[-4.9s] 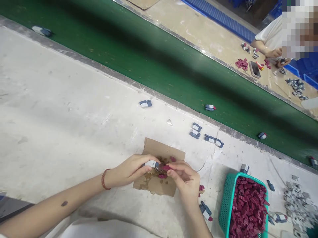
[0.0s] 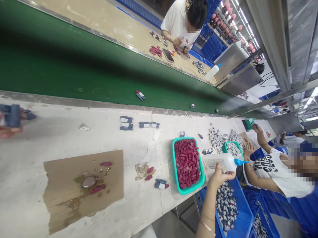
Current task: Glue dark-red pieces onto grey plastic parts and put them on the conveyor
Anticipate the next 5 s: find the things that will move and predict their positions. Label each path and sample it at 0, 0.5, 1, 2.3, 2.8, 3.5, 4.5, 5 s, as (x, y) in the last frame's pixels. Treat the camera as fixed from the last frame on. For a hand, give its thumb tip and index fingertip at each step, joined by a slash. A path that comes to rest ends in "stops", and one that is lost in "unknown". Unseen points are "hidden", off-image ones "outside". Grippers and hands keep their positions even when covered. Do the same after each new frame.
grey plastic part: hidden hidden hidden (18, 168) (8, 166) (10, 166) (44, 177) (31, 178)
dark-red piece: hidden (196, 162) (181, 157) (62, 162) (58, 165) (41, 175) (40, 169) (34, 172)
right hand: (218, 161)/(233, 166) (196, 162)/(196, 162) (183, 154)/(180, 155) (89, 158)/(102, 162) (91, 163)/(93, 164) (80, 175)/(84, 185) (82, 162)/(90, 167) (78, 169)/(81, 175)

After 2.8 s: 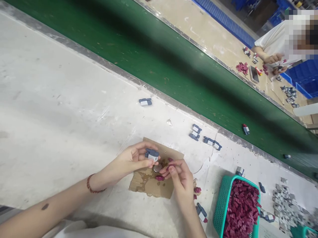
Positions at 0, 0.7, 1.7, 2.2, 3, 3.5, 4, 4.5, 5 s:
grey plastic part: (152, 155) (151, 153) (155, 168) (156, 170) (190, 120) (202, 113) (213, 107) stops
grey plastic part: (196, 129) (196, 129) (196, 129) (196, 129) (196, 129) (196, 129) (193, 133) (179, 137) (153, 155)
dark-red piece: (169, 169) (156, 167) (165, 169) (162, 170) (205, 125) (215, 118) (224, 111) stops
dark-red piece: hidden hidden hidden hidden hidden hidden (278, 230) (247, 218) (160, 176)
left hand: (157, 161)/(156, 151) (152, 153)/(156, 158) (158, 170)/(158, 174) (158, 170)/(156, 176) (181, 118)/(174, 112) (198, 116)/(196, 108) (198, 142)/(196, 137) (186, 144)/(183, 140) (158, 163)/(157, 153)
right hand: (170, 166)/(167, 165) (159, 170)/(156, 178) (172, 167)/(169, 170) (165, 169)/(162, 172) (240, 211)/(234, 200) (239, 210)/(231, 205) (250, 213)/(243, 210) (222, 195)/(210, 188) (163, 174)/(156, 175)

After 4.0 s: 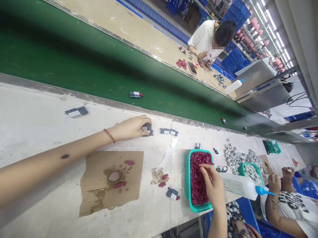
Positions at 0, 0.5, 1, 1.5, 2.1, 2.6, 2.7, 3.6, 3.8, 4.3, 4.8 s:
grey plastic part: (147, 126) (124, 131) (96, 159) (101, 163) (103, 172) (102, 174) (103, 176) (183, 110) stops
grey plastic part: (149, 133) (149, 133) (149, 133) (149, 133) (149, 133) (149, 133) (149, 133) (149, 133) (149, 133) (149, 129) (129, 133)
dark-red piece: (202, 167) (149, 166) (66, 173) (58, 162) (47, 159) (93, 168) (104, 171) (139, 96) stops
dark-red piece: hidden hidden hidden hidden hidden hidden hidden hidden hidden (164, 158) (130, 163)
left hand: (150, 132)/(151, 128) (127, 135)/(130, 134) (99, 163)/(102, 156) (101, 166)/(105, 163) (106, 173)/(112, 171) (106, 178)/(112, 175) (108, 180)/(113, 176) (113, 87)/(115, 84) (72, 74)/(76, 72) (147, 132)/(150, 126) (129, 135)/(128, 132)
right hand: (201, 168)/(198, 169) (170, 164)/(165, 164) (113, 173)/(110, 178) (120, 162)/(120, 167) (113, 163)/(114, 167) (107, 171)/(106, 176) (113, 172)/(110, 177) (196, 161)/(193, 160) (195, 162)/(195, 160) (164, 160)/(165, 156) (135, 165)/(130, 163)

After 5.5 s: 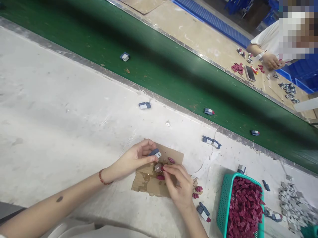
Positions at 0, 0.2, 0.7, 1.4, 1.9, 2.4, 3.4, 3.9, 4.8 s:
grey plastic part: (156, 153) (155, 154) (156, 166) (157, 170) (164, 174) (191, 113) (262, 140) stops
grey plastic part: (125, 57) (125, 57) (125, 57) (125, 57) (125, 57) (125, 57) (177, 107) (156, 148) (154, 163)
dark-red piece: (162, 168) (164, 167) (166, 167) (164, 170) (171, 176) (197, 114) (217, 117) stops
dark-red piece: hidden hidden hidden hidden hidden hidden (211, 181) (166, 168) (167, 165)
left hand: (160, 157)/(155, 151) (159, 159)/(157, 149) (157, 164)/(163, 168) (158, 167)/(152, 179) (162, 172)/(160, 178) (186, 114)/(187, 110) (173, 104)/(172, 102) (154, 147)/(153, 138) (154, 161)/(152, 172)
right hand: (166, 171)/(159, 169) (169, 170)/(162, 168) (168, 169)/(167, 168) (165, 171)/(163, 168) (173, 177)/(168, 175) (241, 203)/(233, 196) (195, 174)/(193, 168) (167, 170)/(159, 166) (170, 170)/(167, 169)

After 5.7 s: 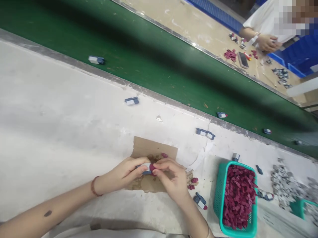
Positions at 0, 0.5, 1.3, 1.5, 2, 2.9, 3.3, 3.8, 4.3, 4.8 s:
grey plastic part: (146, 169) (159, 142) (249, 125) stops
grey plastic part: (96, 60) (96, 60) (124, 67) (129, 68) (144, 137) (146, 150) (146, 161) (148, 163) (158, 167) (191, 102)
dark-red piece: (153, 169) (177, 146) (187, 96) stops
dark-red piece: hidden hidden (249, 191) (221, 186) (155, 169) (151, 166) (155, 163) (153, 162) (166, 169) (192, 102)
left hand: (150, 167)/(143, 175) (155, 146)/(156, 144) (144, 80)/(147, 72) (132, 73)/(133, 67) (152, 134)/(156, 130) (148, 151)/(154, 153) (146, 157)/(148, 169) (150, 159)/(142, 171) (149, 162)/(156, 161) (182, 100)/(181, 94)
right hand: (153, 169)/(150, 169) (228, 179)/(222, 173) (240, 189)/(237, 182) (211, 179)/(207, 174) (159, 167)/(156, 166) (157, 166)/(154, 168) (159, 165)/(157, 164) (156, 165)/(151, 165) (174, 172)/(168, 170) (236, 184)/(229, 180)

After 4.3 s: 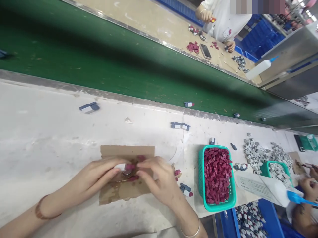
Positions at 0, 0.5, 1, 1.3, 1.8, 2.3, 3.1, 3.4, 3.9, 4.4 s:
grey plastic part: (121, 168) (142, 93) (147, 91) stops
grey plastic part: (176, 125) (176, 125) (179, 126) (159, 131) (122, 143) (126, 152) (127, 160) (126, 165) (148, 102) (169, 101)
dark-red piece: (129, 167) (148, 94) (153, 93) stops
dark-red piece: hidden hidden (209, 163) (176, 162) (128, 169) (134, 165) (133, 158) (131, 164) (155, 102) (171, 97)
left hand: (119, 166)/(129, 163) (146, 95)/(146, 90) (180, 130)/(182, 128) (159, 126)/(161, 133) (120, 145)/(125, 142) (120, 153)/(129, 150) (123, 161)/(133, 159) (125, 168)/(135, 165) (154, 104)/(151, 103) (138, 90)/(140, 87)
right hand: (144, 168)/(139, 168) (213, 163)/(208, 161) (214, 162)/(210, 163) (179, 160)/(177, 165) (127, 169)/(124, 176) (133, 161)/(132, 166) (133, 157)/(129, 161) (133, 161)/(128, 166) (212, 165)/(205, 163) (212, 161)/(208, 157)

